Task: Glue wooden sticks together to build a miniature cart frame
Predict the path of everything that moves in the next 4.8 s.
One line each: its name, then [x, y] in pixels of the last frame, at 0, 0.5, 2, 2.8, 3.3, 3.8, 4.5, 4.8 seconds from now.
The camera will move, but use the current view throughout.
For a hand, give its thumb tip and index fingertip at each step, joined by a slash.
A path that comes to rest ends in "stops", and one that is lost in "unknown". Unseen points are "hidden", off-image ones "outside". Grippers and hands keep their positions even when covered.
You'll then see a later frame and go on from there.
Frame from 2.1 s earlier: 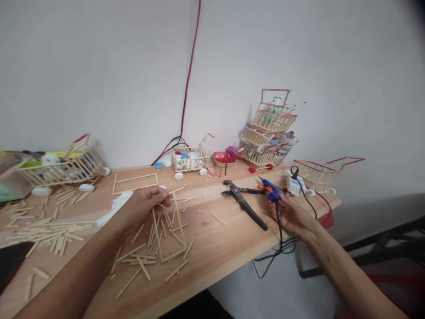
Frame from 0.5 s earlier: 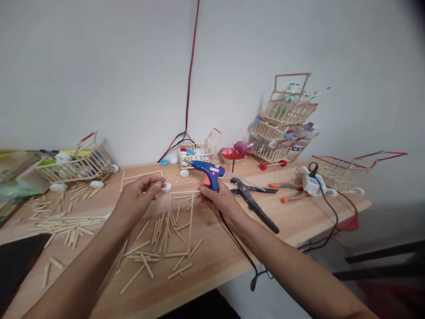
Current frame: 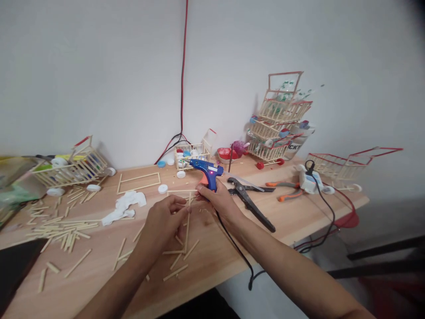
blue hot glue gun: [209, 171] [216, 166] [226, 182] stops
rectangular wooden stick frame with overhanging end: [179, 222] [175, 216] [169, 204] stops
left hand: [192, 207]/[188, 203] [190, 205]/[187, 195] [184, 206]/[184, 195] stops
right hand: [197, 185]/[203, 183] [210, 175]/[212, 179] [231, 192]/[228, 204] stops

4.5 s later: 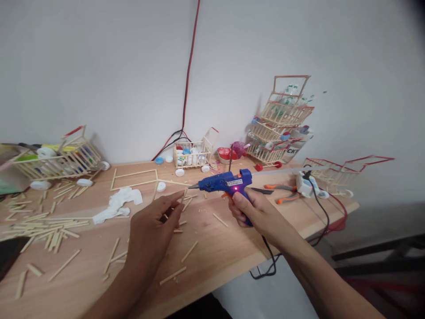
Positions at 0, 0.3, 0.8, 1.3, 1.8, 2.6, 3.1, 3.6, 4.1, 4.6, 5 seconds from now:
blue hot glue gun: [230, 184] [229, 183] [230, 183] [232, 183] [231, 182] [296, 172] [294, 187] [286, 190] stops
rectangular wooden stick frame with overhanging end: [167, 205] [167, 205] [168, 204] [167, 204] [166, 205] [164, 205] [165, 204] [162, 206] [157, 206] [156, 206] [163, 208]
left hand: [182, 205]/[182, 193] [182, 205]/[183, 193] [182, 206]/[182, 194] [181, 206]/[182, 193] [181, 206]/[182, 194] [180, 205]/[179, 195] [180, 203]/[179, 195] [178, 204]/[178, 195] [176, 200]/[172, 198] [174, 199]/[171, 200] [149, 177]/[154, 175]
right hand: [233, 194]/[234, 207] [233, 193]/[233, 205] [233, 193]/[235, 207] [234, 194]/[239, 210] [233, 197]/[231, 209] [304, 170]/[288, 184] [295, 185]/[291, 190] [288, 206]/[285, 203] [202, 188]/[195, 186] [169, 192]/[171, 195] [171, 190]/[172, 195]

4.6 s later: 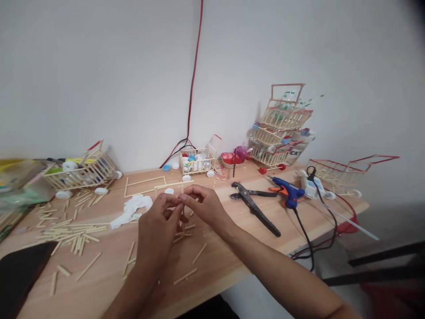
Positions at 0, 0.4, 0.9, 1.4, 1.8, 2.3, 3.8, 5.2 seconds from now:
rectangular wooden stick frame with overhanging end: [169, 210] [175, 212] [175, 215] [174, 219] [174, 220] [174, 221] [176, 223] [177, 223]
left hand: [185, 204]/[182, 205] [162, 184]/[165, 182] [174, 189]/[174, 189] [176, 191]/[175, 192] [175, 191]/[175, 193] [170, 181]/[176, 191] [173, 195]/[172, 194] [173, 194]/[173, 193]
right hand: [180, 197]/[181, 200] [181, 195]/[182, 200] [178, 198]/[179, 203] [176, 200]/[177, 205] [176, 200]/[178, 206] [176, 201]/[178, 207] [176, 202]/[175, 208] [178, 202]/[179, 209]

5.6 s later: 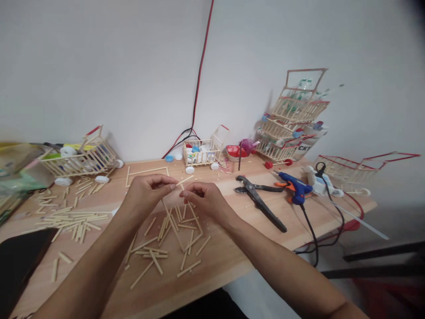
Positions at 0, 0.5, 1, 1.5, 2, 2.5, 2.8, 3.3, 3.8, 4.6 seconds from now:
rectangular wooden stick frame with overhanging end: [181, 214] [181, 214] [181, 215] [181, 215] [180, 215] [179, 213] [176, 206] [178, 208] stops
left hand: [179, 186]/[178, 184] [179, 186]/[178, 185] [178, 186]/[178, 185] [179, 186]/[178, 185] [178, 187]/[178, 186] [176, 185]/[175, 183] [169, 182]/[167, 180] [170, 185]/[169, 182] [172, 185]/[171, 183] [174, 185]/[173, 184]

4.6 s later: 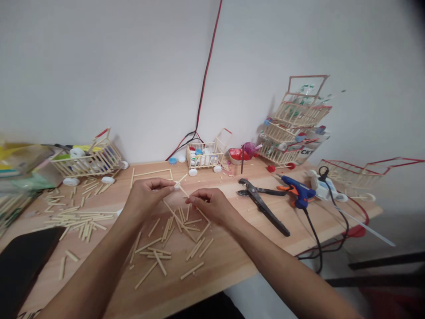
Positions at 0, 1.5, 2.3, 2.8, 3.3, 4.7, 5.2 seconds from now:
rectangular wooden stick frame with overhanging end: [185, 210] [186, 212] [186, 212] [183, 212] [182, 214] [179, 220] [179, 220]
right hand: [191, 199]/[186, 204] [192, 201]/[187, 205] [192, 199]/[186, 205] [196, 193]/[190, 199] [193, 208]/[190, 208] [180, 206]/[181, 207] [183, 217]/[184, 216]

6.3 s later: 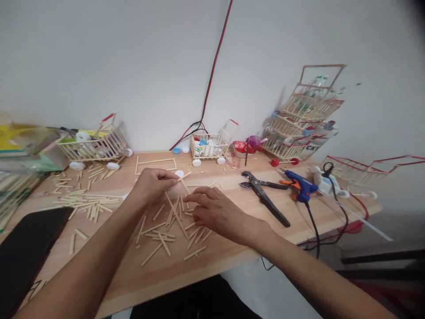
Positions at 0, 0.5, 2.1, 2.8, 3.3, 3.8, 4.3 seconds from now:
rectangular wooden stick frame with overhanging end: [183, 207] [185, 207] [184, 209] [185, 208] [184, 208] [188, 207] [192, 210]
left hand: [179, 181]/[180, 179] [180, 181]/[179, 180] [180, 183]/[180, 181] [179, 184]/[179, 181] [181, 184]/[180, 182] [185, 180]/[182, 180] [188, 180]/[185, 178]
right hand: [195, 220]/[197, 219] [204, 205]/[199, 206] [197, 224]/[196, 230] unknown

